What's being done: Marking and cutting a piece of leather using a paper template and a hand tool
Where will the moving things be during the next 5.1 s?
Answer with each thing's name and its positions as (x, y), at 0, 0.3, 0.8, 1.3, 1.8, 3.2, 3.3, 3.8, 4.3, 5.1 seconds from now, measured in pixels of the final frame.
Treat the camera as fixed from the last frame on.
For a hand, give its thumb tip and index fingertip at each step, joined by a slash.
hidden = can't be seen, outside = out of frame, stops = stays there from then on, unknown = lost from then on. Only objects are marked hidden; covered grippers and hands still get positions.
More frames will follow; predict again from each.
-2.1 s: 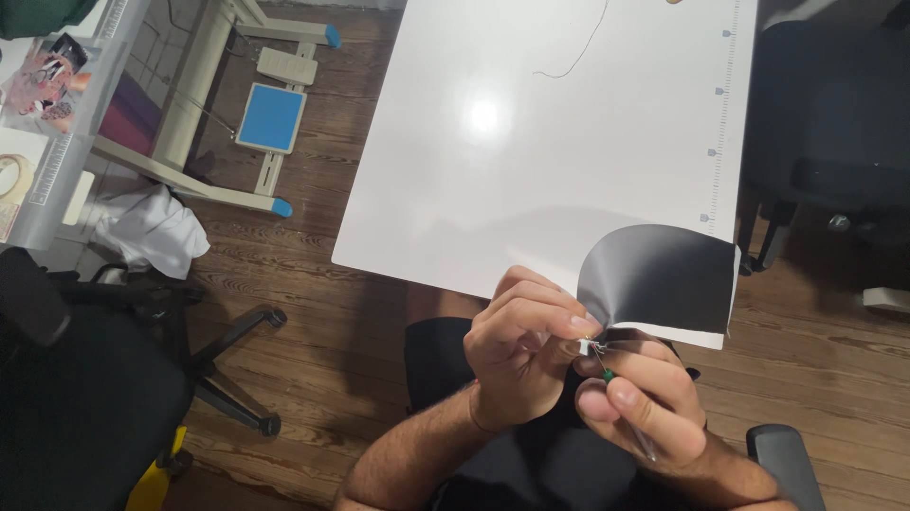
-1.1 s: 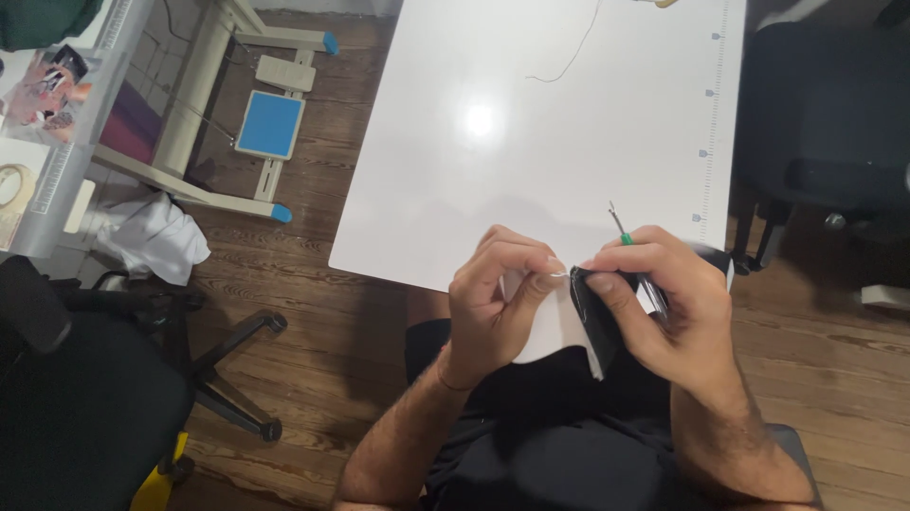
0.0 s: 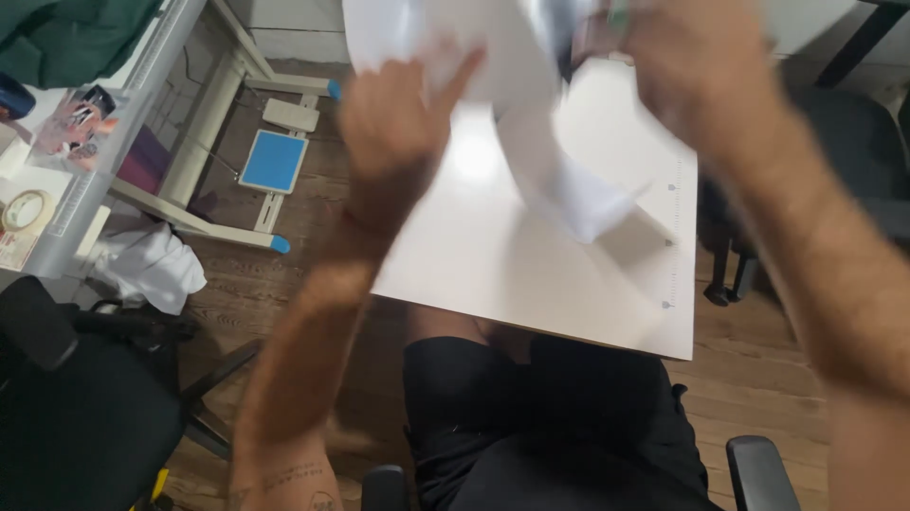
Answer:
green-handled seam ripper: (580, 215) (558, 227) (554, 194) (553, 230) (560, 227) (548, 221) (548, 222) (547, 222) (550, 221) (544, 216)
stitched black and white leather strip: (540, 85) (513, 171) (492, 168) (489, 158) (485, 157) (477, 160) (476, 160) (477, 159) (471, 157) (460, 158)
left hand: (468, 65)/(449, 74) (463, 246)/(472, 228) (490, 244)/(509, 219) (532, 255)/(525, 202) (535, 255)/(540, 192) (543, 254)/(538, 187) (543, 254)/(539, 188) (544, 255)/(539, 188) (545, 247)/(533, 178) (530, 234)/(524, 181)

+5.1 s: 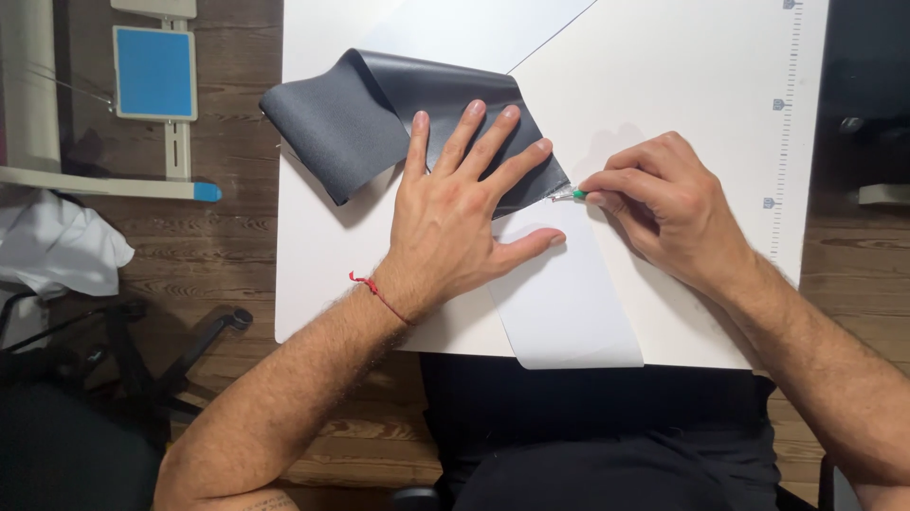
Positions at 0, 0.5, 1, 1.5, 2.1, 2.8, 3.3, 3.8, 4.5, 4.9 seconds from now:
right hand: (597, 189)/(586, 186) (584, 191)/(575, 185) (580, 185)/(574, 174) (603, 177)/(580, 173) (600, 183)/(580, 180) (594, 201)/(578, 186) (606, 187)/(579, 181) (596, 190)/(570, 183) (611, 190)/(575, 186) (593, 194)/(566, 190)

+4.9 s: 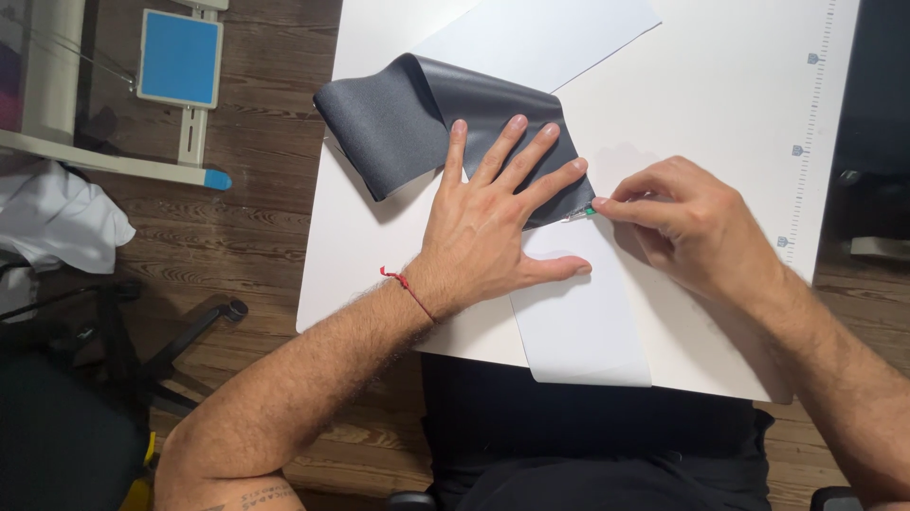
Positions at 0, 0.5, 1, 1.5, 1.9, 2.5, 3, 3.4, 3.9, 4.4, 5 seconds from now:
green-handled seam ripper: (590, 212) (576, 214) (592, 213) (581, 223) (614, 261) (582, 293) (613, 239) (637, 198) (647, 205) (649, 199) (609, 208)
stitched black and white leather strip: (473, 111) (473, 111) (476, 112) (472, 111) (473, 111) (448, 149) (445, 149) (453, 155) (462, 153) (472, 155) (457, 167)
left hand: (588, 267)/(585, 164) (585, 270)/(585, 163) (587, 269)/(585, 163) (586, 270)/(584, 161) (565, 228)/(604, 162) (559, 207)/(548, 198) (571, 215)/(558, 203) (582, 213)/(573, 204) (590, 206)/(583, 210) (600, 214)/(583, 227) (595, 220)/(575, 232)
right hand: (618, 214)/(595, 208) (610, 214)/(589, 208) (618, 217)/(604, 212) (613, 217)/(596, 216) (628, 283)/(614, 257) (611, 287)/(587, 277) (645, 242)/(634, 234) (666, 178)/(649, 181) (671, 184)/(657, 196) (673, 141)/(661, 192) (614, 146)/(619, 199)

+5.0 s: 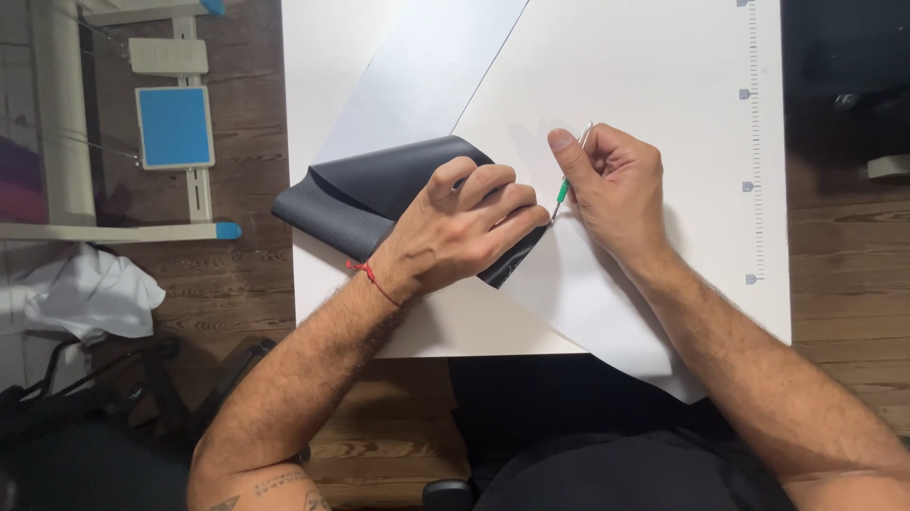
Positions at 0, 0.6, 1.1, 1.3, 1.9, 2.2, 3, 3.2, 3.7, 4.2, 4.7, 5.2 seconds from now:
green-handled seam ripper: (564, 189) (549, 204) (556, 195) (568, 191) (562, 194) (556, 197) (582, 177) (562, 183) (554, 188) (542, 198) (554, 190) (549, 195)
stitched black and white leather strip: (402, 182) (389, 185) (391, 186) (389, 185) (388, 186) (389, 188) (383, 176) (377, 175) stops
left hand: (541, 205)/(527, 219) (531, 214)/(517, 211) (529, 213)/(515, 208) (526, 211)/(517, 206) (525, 215)/(521, 208) (525, 213)/(519, 208) (518, 213)/(522, 209) (522, 221)/(519, 212) (511, 225)/(523, 213) (512, 226)/(525, 211) (502, 217)/(516, 211) (499, 210)/(515, 210)
right hand: (555, 129)/(574, 177) (534, 149)/(564, 191) (557, 139)/(570, 164) (586, 118)/(571, 166) (565, 125)/(568, 171) (554, 125)/(561, 175) (634, 105)/(592, 157) (588, 112)/(567, 165) (562, 114)/(553, 162) (519, 136)/(525, 150) (555, 122)/(551, 164) (530, 139)/(541, 134)

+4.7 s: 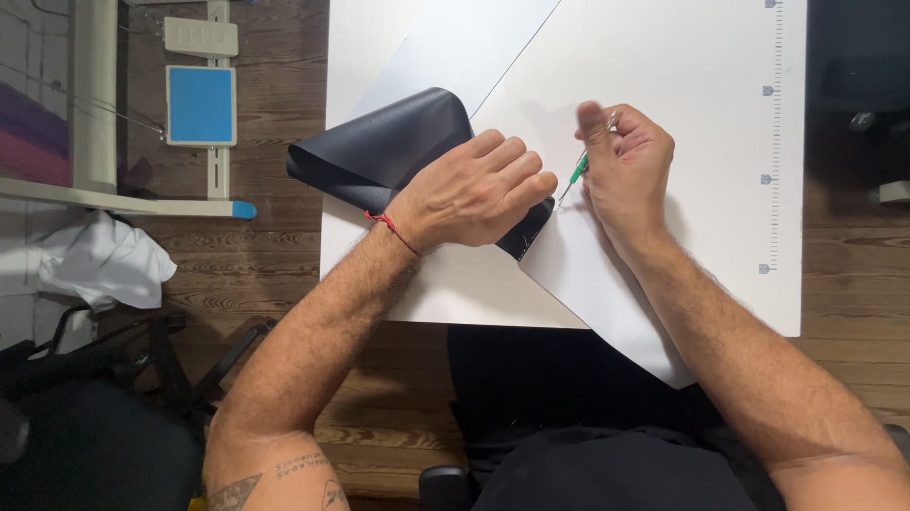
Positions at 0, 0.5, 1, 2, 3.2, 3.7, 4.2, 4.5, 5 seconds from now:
green-handled seam ripper: (580, 168) (574, 174) (566, 182) (576, 178) (559, 182) (555, 188) (555, 189) (563, 177) (569, 181)
stitched black and white leather strip: (408, 142) (408, 141) (406, 143) (396, 139) (389, 142) (388, 143) (387, 142) (385, 147) (373, 183)
left hand: (531, 185)/(543, 182) (528, 181)/(542, 182) (528, 180)/(541, 182) (513, 174)/(524, 178) (505, 170)/(520, 173) (506, 169)/(517, 174) (505, 168)/(517, 173) (518, 175)/(521, 168) (528, 220)/(525, 181)
right hand: (587, 100)/(579, 143) (561, 116)/(571, 114) (553, 124)/(560, 124) (592, 106)/(586, 160) (565, 143)/(568, 95) (551, 154)/(552, 111) (555, 153)/(552, 127) (566, 140)/(569, 109) (583, 141)/(585, 105)

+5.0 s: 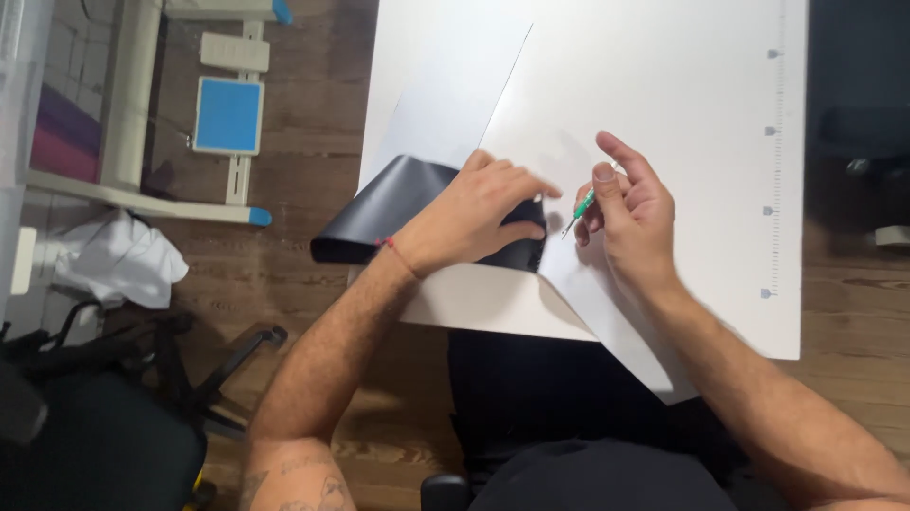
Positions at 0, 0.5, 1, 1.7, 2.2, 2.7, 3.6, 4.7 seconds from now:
green-handled seam ripper: (584, 204) (576, 178) (563, 188) (576, 179) (558, 191) (555, 194) (552, 199) (546, 207)
left hand: (545, 238)/(545, 202) (521, 211)/(527, 206) (531, 198)/(537, 201) (521, 195)/(535, 210) (521, 197)/(534, 212) (519, 205)/(536, 206) (534, 228)/(534, 209) (529, 231)/(520, 220)
right hand: (599, 168)/(601, 137) (583, 141)/(588, 111) (567, 154)/(575, 119) (581, 140)/(592, 100) (556, 156)/(557, 121) (553, 158)/(559, 123) (546, 166)/(551, 127) (534, 178)/(537, 141)

